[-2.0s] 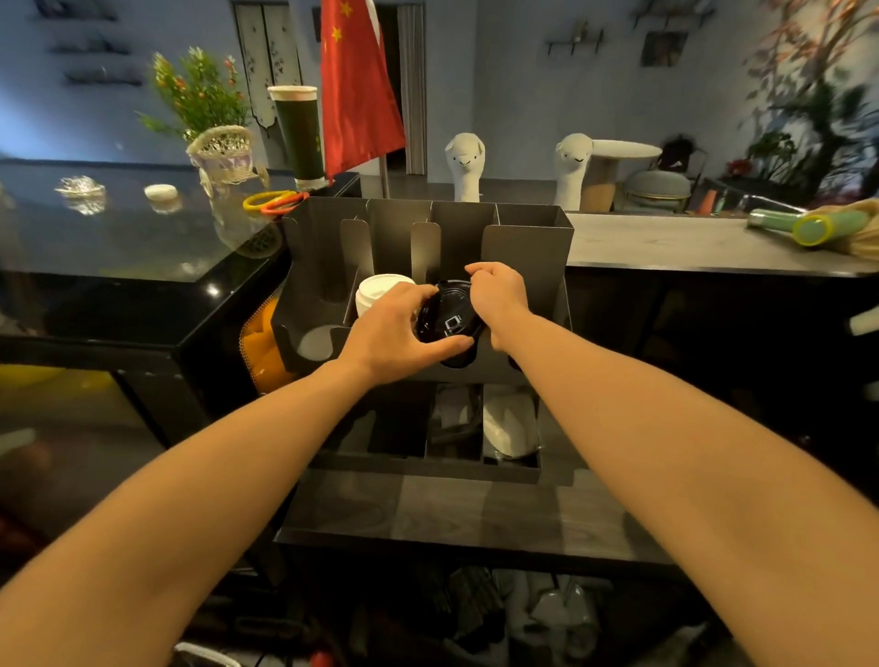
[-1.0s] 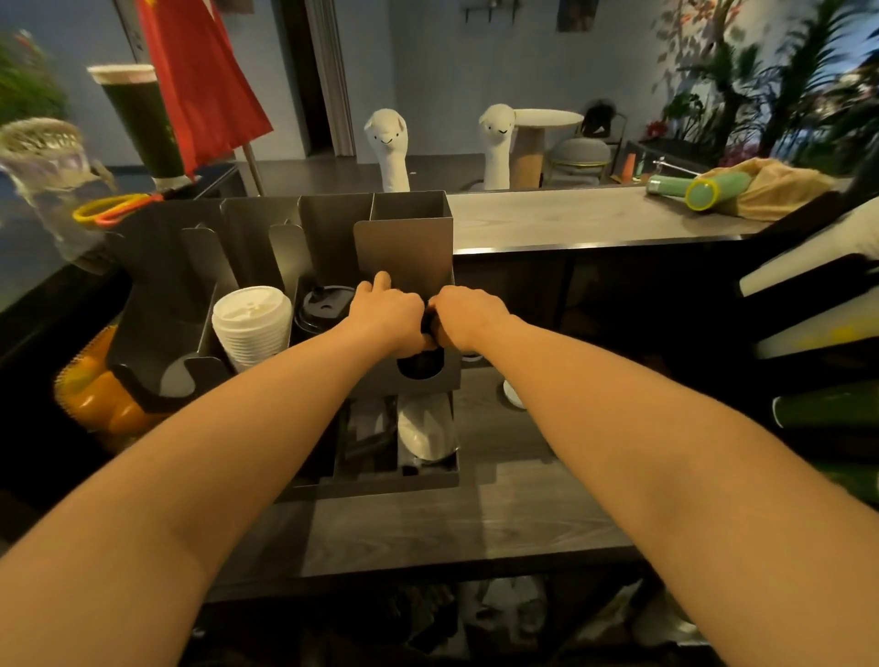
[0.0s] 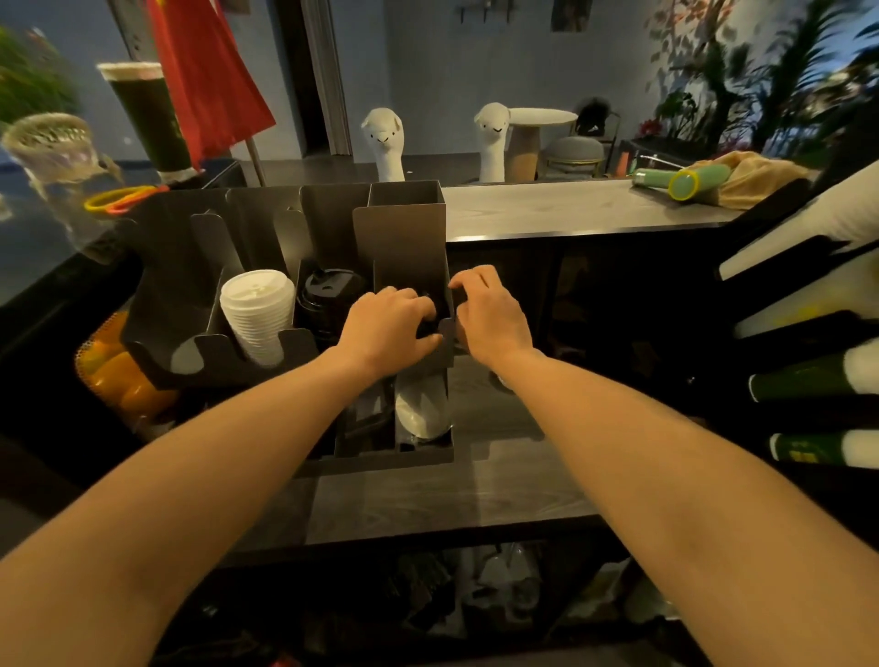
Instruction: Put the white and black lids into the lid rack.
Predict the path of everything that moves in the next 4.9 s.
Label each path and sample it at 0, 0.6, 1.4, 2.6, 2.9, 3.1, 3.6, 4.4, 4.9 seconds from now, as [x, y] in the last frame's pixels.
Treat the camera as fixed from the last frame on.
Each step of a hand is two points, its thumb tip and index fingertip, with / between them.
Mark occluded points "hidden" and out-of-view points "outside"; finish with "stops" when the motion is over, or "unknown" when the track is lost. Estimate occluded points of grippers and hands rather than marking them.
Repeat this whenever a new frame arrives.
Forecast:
white cup lid: [512, 376] [512, 376] [512, 376] [516, 374] [523, 367] [524, 360] [516, 371] [344, 355] [262, 280]
black cup lid: hidden [573, 365] [573, 365] [567, 371] [567, 359] [569, 359] [547, 396] [370, 420] [313, 347]
left hand: [443, 333]/[433, 315] [537, 444]/[524, 422] [547, 403]/[531, 393] [522, 378]/[519, 382] [533, 370]/[522, 369] [533, 358]/[521, 354] [500, 360]/[506, 335] [357, 390]/[312, 334] [276, 290]/[238, 288]
right hand: [462, 304]/[453, 284] [567, 413]/[566, 403] [573, 393]/[572, 377] [555, 376]/[570, 385] [558, 357]/[572, 365] [569, 352]/[572, 359] [555, 364]/[540, 373] [377, 370]/[368, 386] [287, 321]/[277, 264]

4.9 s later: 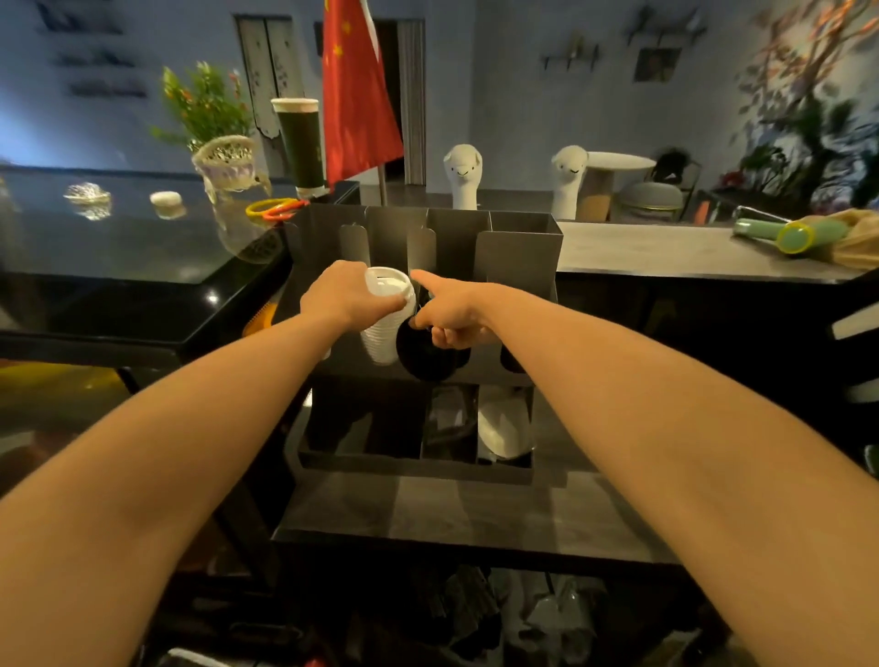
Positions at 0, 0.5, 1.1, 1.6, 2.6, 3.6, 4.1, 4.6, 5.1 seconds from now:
black cup lid: [431, 349] [413, 344] [412, 338] [473, 323] [534, 320] [528, 312] [520, 322] stops
left hand: [408, 295]/[373, 291] [400, 303]/[371, 286] [394, 281]/[388, 271] [482, 350]/[471, 288] [539, 333]/[527, 307] [530, 321]/[520, 303] [581, 369]/[574, 364] [641, 465]/[631, 453] [664, 458]/[664, 436]
right hand: [420, 323]/[412, 273] [406, 318]/[402, 299] [412, 312]/[407, 306] [484, 301]/[470, 316] [538, 306]/[540, 316] [545, 308]/[539, 293] [593, 382]/[595, 359] [663, 482]/[674, 463] [710, 470]/[719, 446]

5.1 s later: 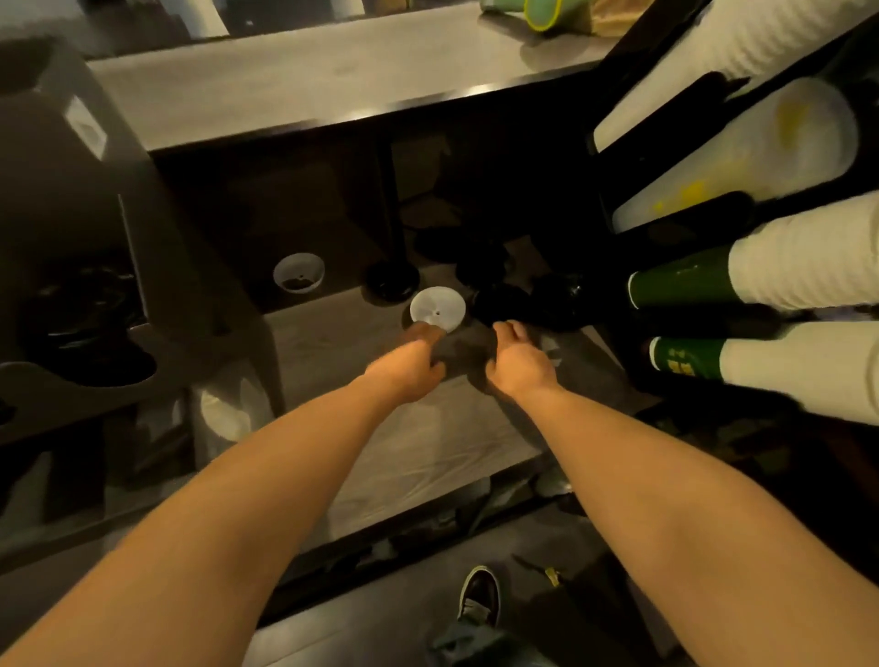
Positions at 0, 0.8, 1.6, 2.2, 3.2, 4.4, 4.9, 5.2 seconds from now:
white cup lid: [438, 308] [438, 308] [451, 320] [433, 273] [211, 422] outside outside outside
black cup lid: [501, 304] [501, 304] [490, 306] [490, 272] [287, 428] outside outside outside
left hand: [439, 366]/[441, 334] [443, 343]/[435, 340] [455, 327]/[440, 326] [425, 264]/[416, 267] [244, 469]/[186, 379] outside outside outside
right hand: [491, 357]/[500, 322] [505, 348]/[501, 332] [477, 317]/[503, 326] [480, 265]/[493, 274] [246, 355]/[266, 393] outside outside outside

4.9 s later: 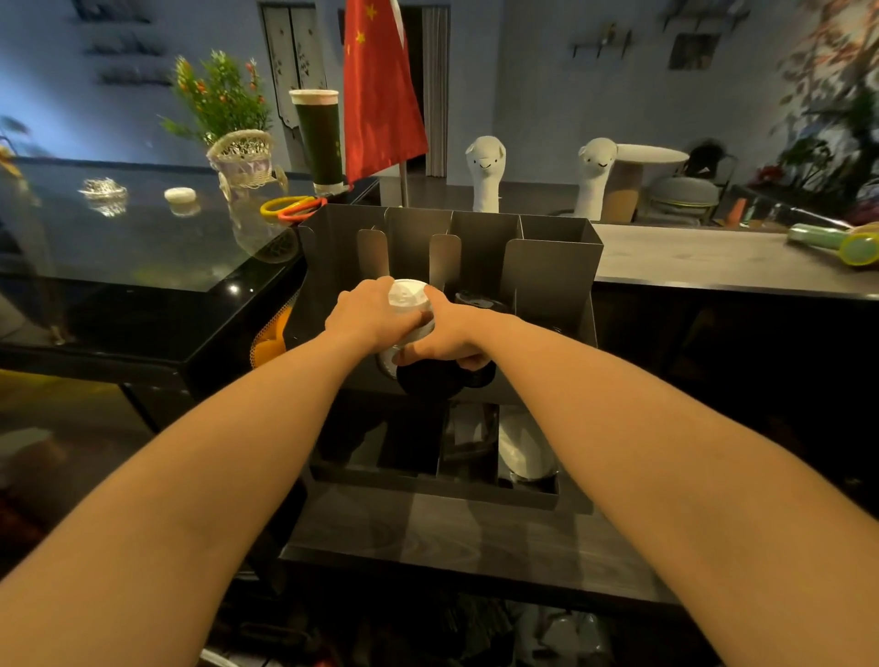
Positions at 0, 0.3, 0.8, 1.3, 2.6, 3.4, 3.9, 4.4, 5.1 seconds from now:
black cup lid: [430, 374] [432, 372] [446, 345] [501, 375] [483, 310] stops
left hand: [430, 310]/[395, 293] [429, 311]/[389, 277] [423, 302]/[432, 316] [517, 402]/[488, 336] [499, 320]/[450, 318] [513, 316]/[491, 309] [632, 430]/[614, 427] [717, 495]/[700, 482] [685, 489]/[679, 468]
right hand: [398, 356]/[419, 288] [401, 360]/[432, 281] [452, 298]/[459, 333] [517, 336]/[521, 367] [495, 299]/[490, 310] [525, 298]/[524, 284] [665, 425]/[667, 411] [759, 512]/[765, 497] [742, 493]/[744, 485]

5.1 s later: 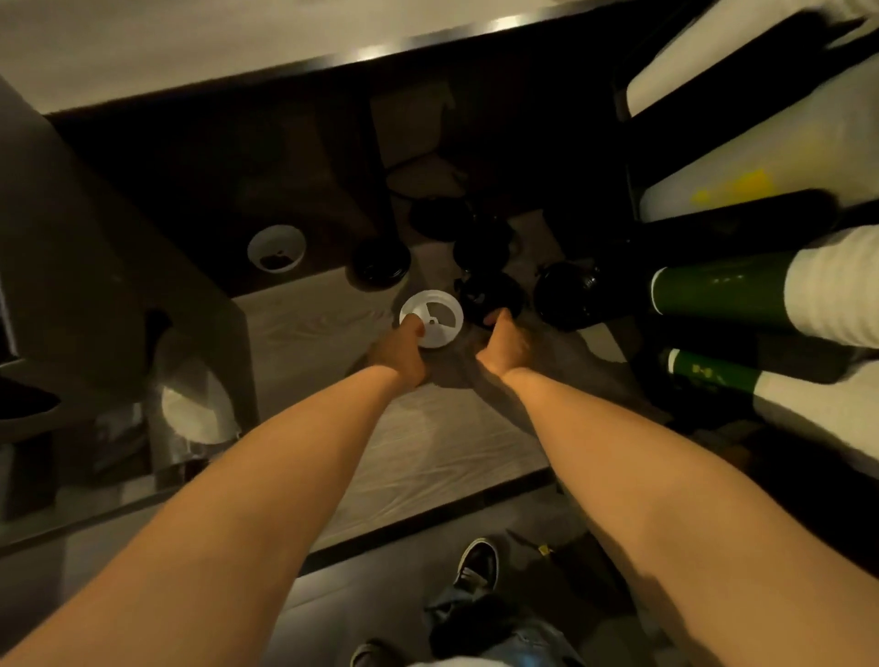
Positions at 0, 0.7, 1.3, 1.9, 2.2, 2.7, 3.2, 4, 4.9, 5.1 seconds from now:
white cup lid: [431, 318] [427, 328] [382, 308] [133, 453] outside outside outside outside outside outside
black cup lid: [489, 297] [483, 306] [436, 304] [212, 549] [76, 603] outside outside outside outside hidden
left hand: [427, 360]/[423, 333] [427, 361]/[413, 349] [352, 294]/[355, 310] [13, 435]/[106, 433] outside outside outside outside outside outside
right hand: [483, 341]/[491, 324] [477, 340]/[491, 336] [430, 324]/[433, 286] [120, 425]/[181, 515] outside/[8, 565] outside outside outside outside outside

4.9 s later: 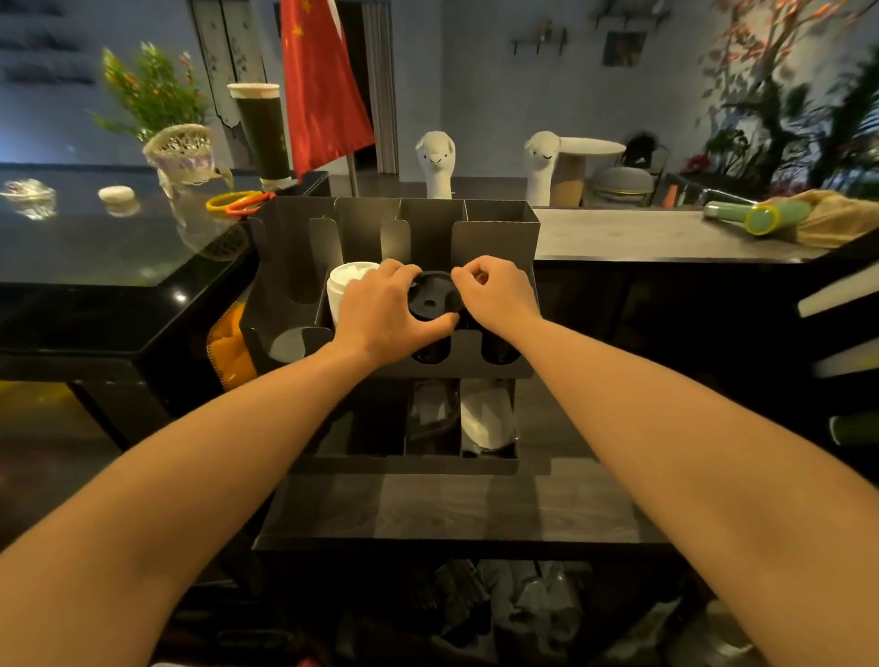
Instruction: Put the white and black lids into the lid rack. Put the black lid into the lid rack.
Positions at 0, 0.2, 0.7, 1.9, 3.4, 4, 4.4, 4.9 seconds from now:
black cup lid: [434, 297] hidden hidden [425, 282] stops
black cup lid: [608, 383] [608, 383] [608, 383] [608, 383] [594, 379] [585, 377] [596, 380] [589, 416]
black cup lid: hidden hidden hidden hidden [626, 368] [617, 380] [620, 383] [621, 452]
left hand: [454, 311]/[421, 274] [453, 286]/[409, 267] [447, 292]/[402, 285] [615, 411]/[604, 411] [604, 401]/[596, 400] [598, 389]/[584, 393] [596, 376]/[584, 390] [566, 392]/[577, 428]
right hand: [459, 266]/[458, 278] [463, 264]/[460, 267] [450, 270]/[449, 277] [641, 401]/[641, 391] [621, 389]/[623, 380] [618, 397]/[618, 397] [623, 385]/[623, 384] [610, 398]/[617, 435]

